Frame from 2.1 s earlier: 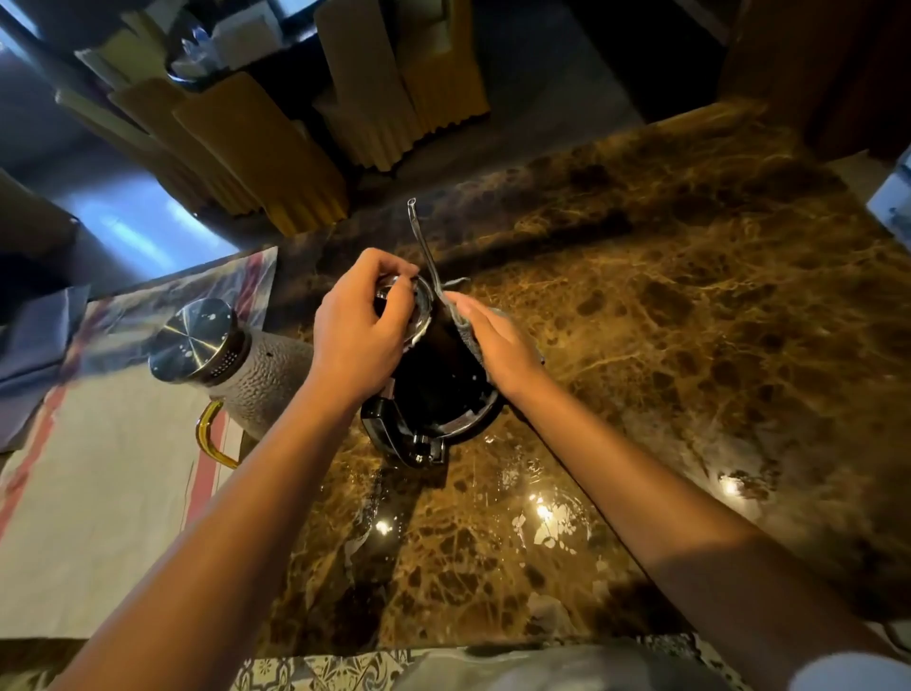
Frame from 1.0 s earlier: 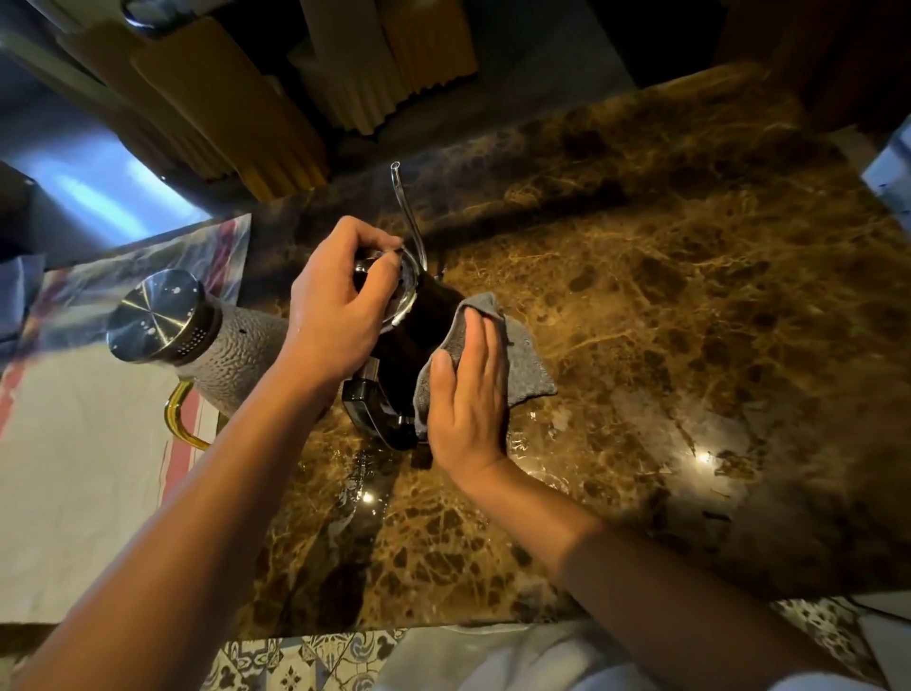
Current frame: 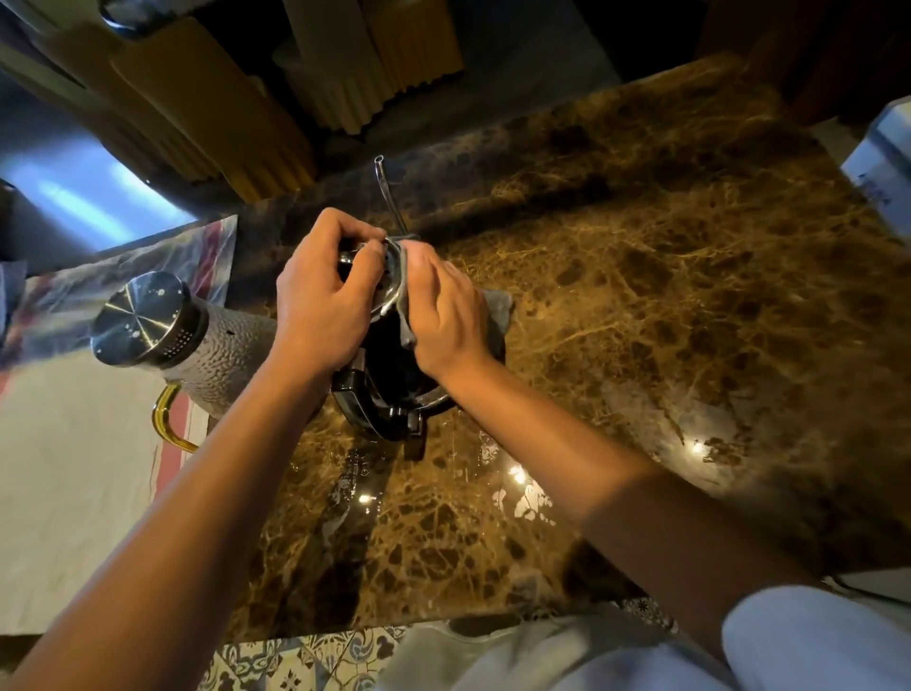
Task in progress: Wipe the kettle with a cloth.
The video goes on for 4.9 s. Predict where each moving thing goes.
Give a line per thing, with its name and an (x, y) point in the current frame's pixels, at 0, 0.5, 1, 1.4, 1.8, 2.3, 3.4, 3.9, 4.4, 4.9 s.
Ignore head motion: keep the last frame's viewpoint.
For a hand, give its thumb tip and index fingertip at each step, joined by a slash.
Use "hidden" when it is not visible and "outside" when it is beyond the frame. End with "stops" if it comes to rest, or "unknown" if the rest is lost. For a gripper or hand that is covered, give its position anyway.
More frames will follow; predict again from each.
black gooseneck kettle: (394, 346) (405, 336) (404, 337) (391, 332) (402, 336) (403, 350) (410, 317) (418, 340) (410, 366) (404, 375)
gray cleaning cloth: (487, 316) (500, 339) (478, 349) (453, 332) (462, 364) (467, 321) (436, 383) (470, 407) (451, 302) (449, 295)
left hand: (375, 237)/(377, 235) (374, 237)/(378, 233) (371, 236)/(377, 231) (371, 236)/(376, 233) (379, 244)/(382, 237) (377, 252)/(390, 242) (366, 229)/(375, 223) (383, 242)/(390, 237) (401, 286)/(391, 250) (403, 318)/(393, 274)
right hand: (415, 253)/(400, 251) (427, 381)/(471, 304) (407, 400)/(471, 310) (377, 387)/(447, 285) (401, 365)/(437, 293) (438, 275)/(434, 277) (449, 353)/(439, 341) (477, 369)/(467, 359) (451, 269)/(427, 276) (457, 311)/(443, 295)

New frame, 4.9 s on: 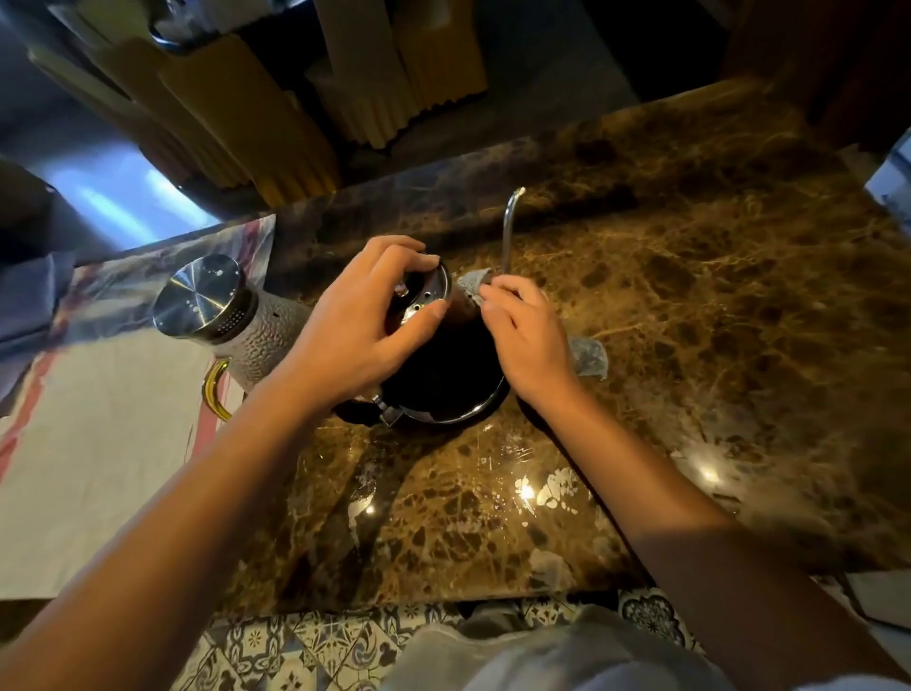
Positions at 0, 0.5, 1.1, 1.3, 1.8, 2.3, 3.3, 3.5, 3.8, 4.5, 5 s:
black gooseneck kettle: (441, 356) (438, 353) (444, 350) (439, 352) (454, 340) (457, 349) (455, 352) (457, 351) (456, 347) (439, 343) (452, 346)
gray cleaning cloth: (481, 289) (446, 249) (547, 324) (546, 333) (542, 462) (572, 297) (474, 257) (480, 271) (466, 280) (477, 310) (509, 386)
left hand: (446, 300)/(435, 262) (429, 296)/(414, 258) (436, 295)/(413, 246) (436, 288)/(415, 244) (434, 262)/(431, 241) (453, 289)/(447, 261) (452, 295)/(448, 259) (454, 297)/(447, 259) (454, 298)/(441, 245) (433, 266)/(443, 240) (432, 269)/(447, 249)
right hand: (489, 303)/(475, 290) (459, 258)/(450, 232) (541, 262)/(515, 224) (541, 285)/(514, 278) (498, 412)/(472, 394) (575, 254)/(572, 225) (467, 288)/(454, 280) (500, 249)/(475, 276) (455, 260)/(430, 262) (455, 322)/(475, 278) (482, 411)/(523, 309)

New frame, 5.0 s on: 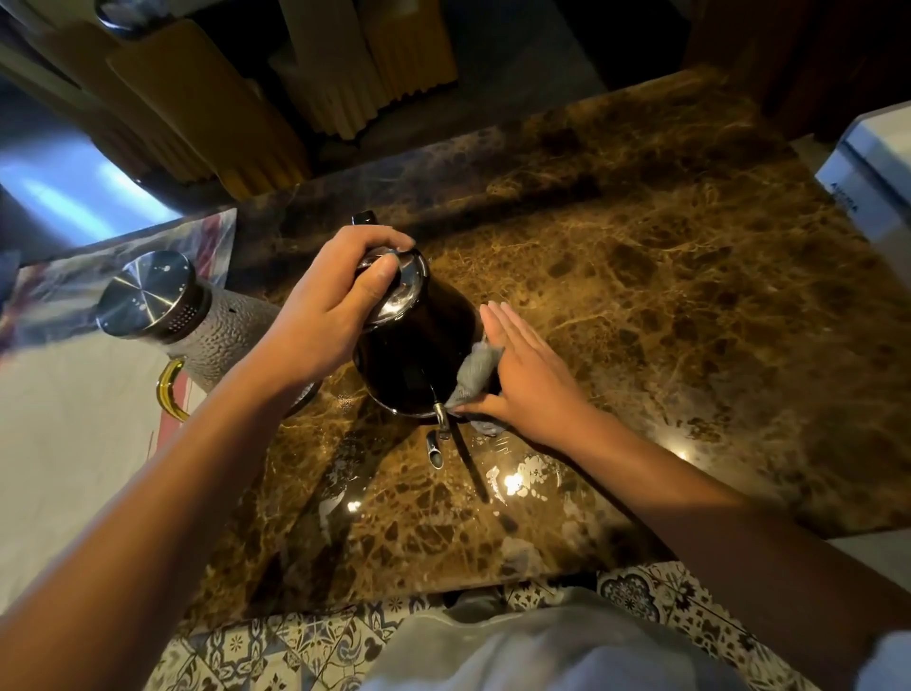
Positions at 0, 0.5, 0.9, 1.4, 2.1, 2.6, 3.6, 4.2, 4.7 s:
black gooseneck kettle: (416, 339) (414, 341) (413, 342) (413, 339) (417, 338) (417, 353) (428, 353) stops
gray cleaning cloth: (477, 378) (511, 350) (461, 255) (474, 321) (466, 365) (502, 365) (453, 414) (457, 436) (477, 435)
left hand: (391, 261)/(407, 241) (390, 256)/(406, 241) (390, 257)/(404, 242) (389, 259)/(403, 244) (439, 273)/(400, 229) (425, 310)/(426, 275) (429, 310)/(418, 267) (430, 316)/(420, 269) (419, 334)/(423, 290)
right hand: (451, 403)/(489, 300) (497, 344)/(498, 317) (442, 265)/(431, 236) (463, 326)/(463, 280) (447, 359)/(461, 332) (491, 352)/(501, 342) (450, 418)/(454, 412) (451, 426)/(463, 426) (464, 426)/(475, 421)

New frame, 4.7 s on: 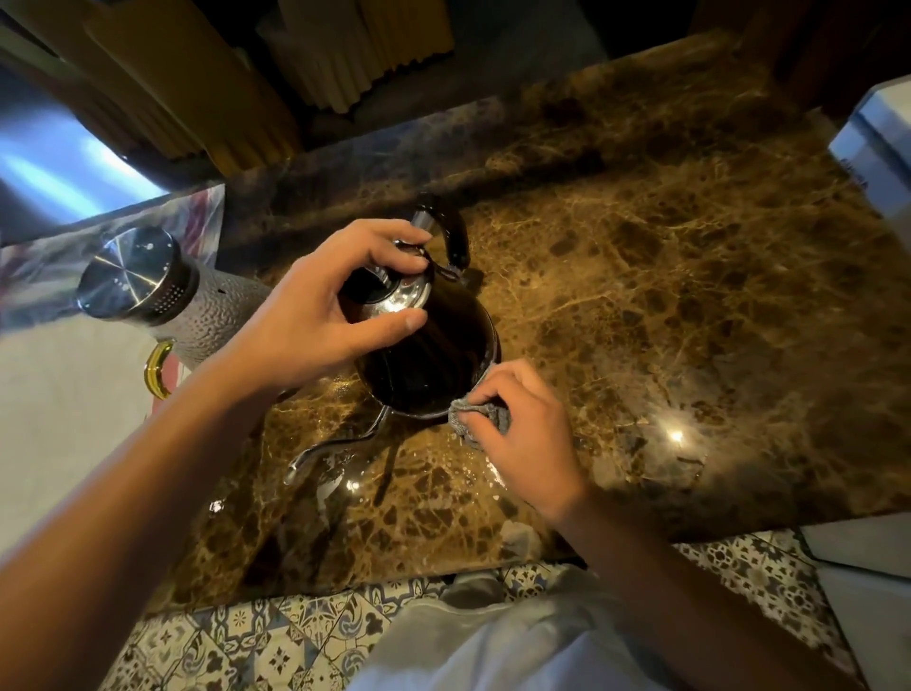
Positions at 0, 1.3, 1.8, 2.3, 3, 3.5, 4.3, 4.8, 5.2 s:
black gooseneck kettle: (423, 342) (429, 353) (429, 351) (444, 329) (442, 329) (438, 334) (443, 329) (451, 313) (447, 301)
gray cleaning cloth: (477, 419) (475, 297) (489, 320) (463, 410) (488, 394) (517, 369) (556, 283) (571, 372) (482, 391)
left hand: (417, 315)/(421, 269) (431, 331)/(428, 240) (433, 322)/(422, 234) (458, 276)/(417, 217) (457, 284)/(430, 227) (452, 300)/(442, 242) (426, 319)/(393, 217) (432, 261)/(418, 184) (408, 247)/(412, 195)
right hand: (464, 410)/(475, 405) (464, 266)/(461, 264) (485, 289)/(476, 293) (459, 409)/(465, 397) (485, 379)/(486, 374) (517, 345)/(511, 338) (509, 198)/(495, 231) (520, 319)/(502, 297) (448, 356)/(456, 317)

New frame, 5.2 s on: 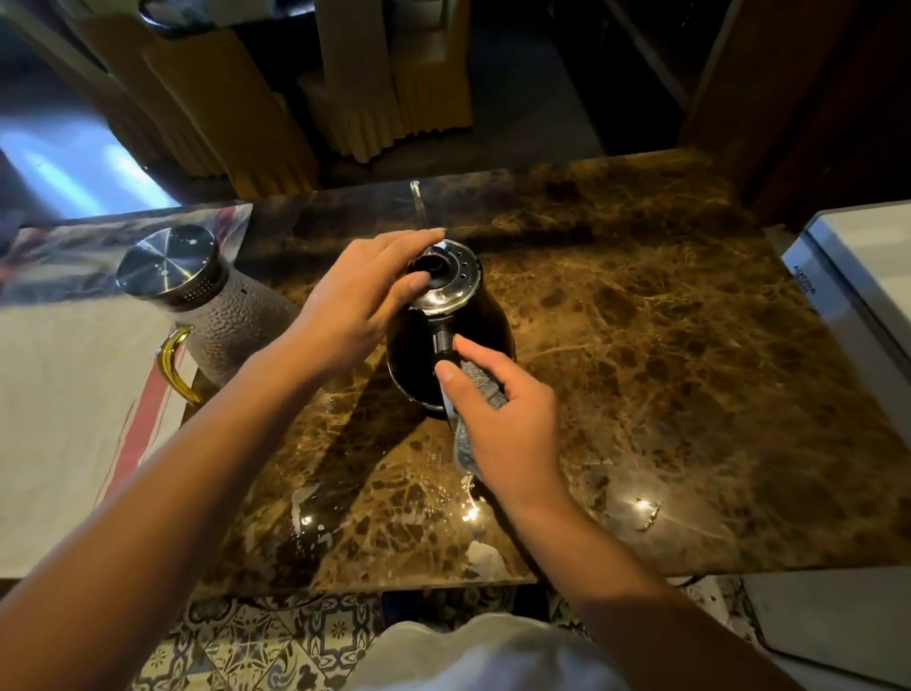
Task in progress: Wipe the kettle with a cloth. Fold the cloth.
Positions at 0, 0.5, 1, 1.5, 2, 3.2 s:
gray cleaning cloth: (470, 406) (458, 405) (505, 330) (526, 317) (611, 319) (806, 363)
left hand: (425, 273)/(433, 233) (415, 263)/(440, 235) (503, 340)/(474, 309) (496, 313)/(514, 284) (577, 305)/(590, 269) (723, 303)/(723, 313)
right hand: (445, 370)/(455, 339) (425, 366)/(439, 335) (500, 242)/(528, 261) (563, 286)/(554, 266) (612, 239)/(605, 225) (886, 283)/(876, 287)

